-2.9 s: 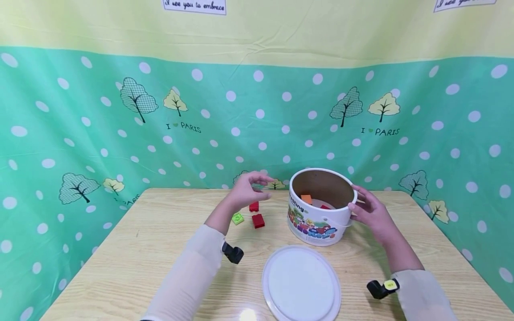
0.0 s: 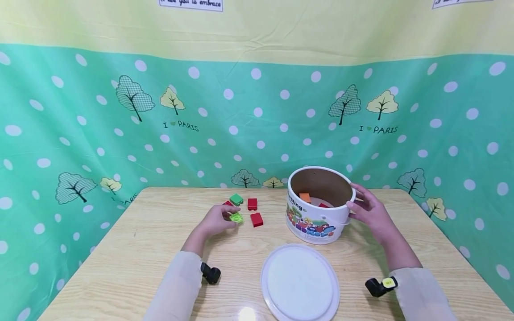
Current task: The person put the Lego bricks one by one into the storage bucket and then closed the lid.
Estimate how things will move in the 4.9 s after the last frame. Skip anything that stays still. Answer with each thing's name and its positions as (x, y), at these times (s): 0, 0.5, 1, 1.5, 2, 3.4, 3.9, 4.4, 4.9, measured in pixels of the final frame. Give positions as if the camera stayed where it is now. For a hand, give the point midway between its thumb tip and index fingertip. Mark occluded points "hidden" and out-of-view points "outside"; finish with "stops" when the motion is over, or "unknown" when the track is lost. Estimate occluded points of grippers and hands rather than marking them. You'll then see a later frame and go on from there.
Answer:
lime green Lego brick: (236, 218) (239, 215) (250, 213) (263, 207) (278, 197) hidden hidden hidden hidden
left hand: (235, 219) (238, 217) (249, 215) (261, 209) (279, 199) (323, 188) (304, 186) (271, 187) (242, 193)

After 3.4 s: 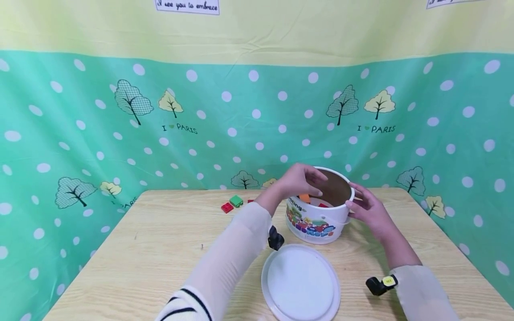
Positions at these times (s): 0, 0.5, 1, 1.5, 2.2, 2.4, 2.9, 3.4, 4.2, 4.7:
red Lego brick: (227, 208) (227, 208) (227, 208) (227, 208) (227, 208) (227, 208) (232, 210) (233, 215) (229, 215) (236, 216)
left hand: (322, 188) (303, 186) (270, 187) (242, 194) (227, 207) (226, 209) (230, 211) (232, 216) (226, 215) (233, 217)

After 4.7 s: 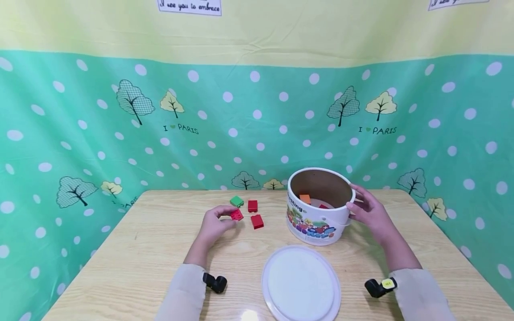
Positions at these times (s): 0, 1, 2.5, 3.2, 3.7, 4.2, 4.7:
red Lego brick: (237, 216) (251, 213) (302, 188) (312, 183) hidden hidden hidden
left hand: (233, 217) (250, 214) (301, 191) (313, 184) (305, 179) (294, 180) (277, 185)

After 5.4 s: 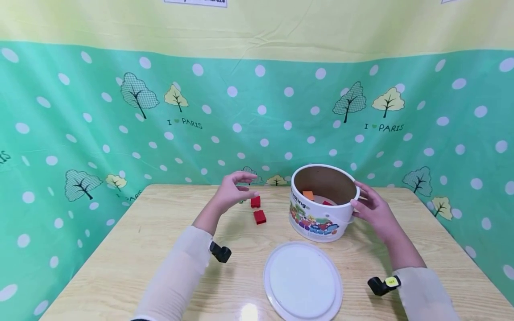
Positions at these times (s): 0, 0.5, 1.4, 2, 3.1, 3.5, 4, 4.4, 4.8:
dark green Lego brick: (239, 197) (239, 197) (240, 197) (240, 201) (249, 204) (255, 200) (268, 190) (280, 184) (294, 179)
left hand: (254, 186) (236, 191) (240, 196) (239, 202) (248, 206) (255, 202) (269, 192) (281, 186) (295, 181)

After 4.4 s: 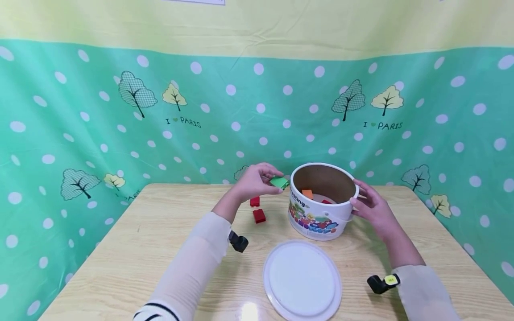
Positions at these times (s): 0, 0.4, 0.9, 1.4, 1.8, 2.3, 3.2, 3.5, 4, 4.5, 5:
dark green Lego brick: (279, 183) (293, 178) (307, 176) (315, 179) (319, 178) (326, 199) stops
left hand: (280, 185) (294, 179) (311, 178) (318, 183) (318, 179) (304, 175) (268, 192) (259, 202) (253, 208) (255, 213) (257, 219)

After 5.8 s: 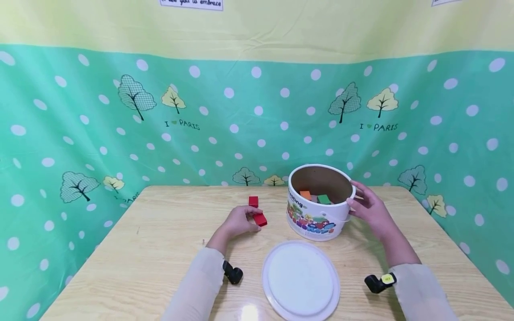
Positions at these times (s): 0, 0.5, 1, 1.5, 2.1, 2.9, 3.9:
red Lego brick: (260, 219) (258, 216) (259, 213) (261, 211) (264, 206) (272, 192) (289, 179)
left hand: (258, 223) (257, 218) (258, 215) (259, 213) (262, 207) (271, 194) (288, 179)

